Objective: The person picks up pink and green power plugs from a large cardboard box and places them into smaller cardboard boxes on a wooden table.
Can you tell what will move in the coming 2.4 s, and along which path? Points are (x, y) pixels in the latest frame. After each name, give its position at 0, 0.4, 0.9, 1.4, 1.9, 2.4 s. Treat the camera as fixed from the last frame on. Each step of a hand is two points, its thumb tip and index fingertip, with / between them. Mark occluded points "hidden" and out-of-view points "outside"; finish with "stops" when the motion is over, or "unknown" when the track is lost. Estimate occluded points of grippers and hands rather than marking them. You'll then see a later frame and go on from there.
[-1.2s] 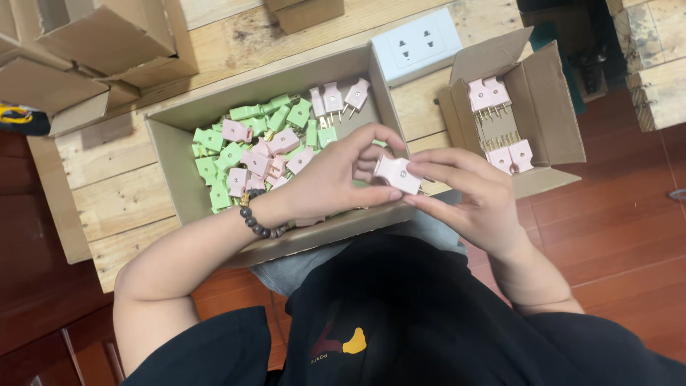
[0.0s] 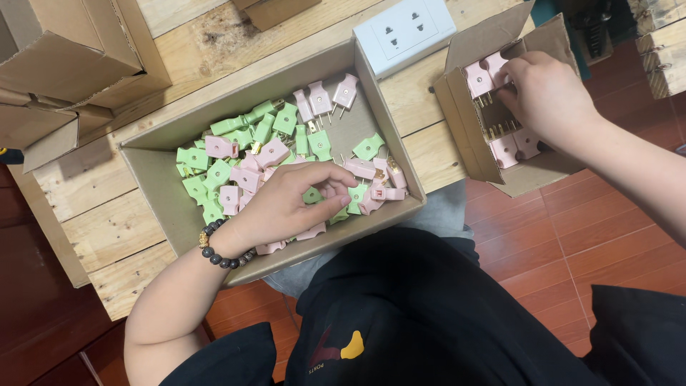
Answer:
pink power plug: (498, 70) (497, 69) (470, 85) stops
left hand: (345, 198)/(355, 187) (325, 166)/(336, 160) (308, 157)/(327, 154) (292, 132)/(308, 113) (294, 130)/(305, 110) (286, 126)/(292, 118)
right hand: (504, 91)/(505, 86) (496, 87)/(513, 71) (352, 219)/(344, 210) (344, 190)/(342, 190) (335, 158)/(334, 159) (323, 147)/(319, 149)

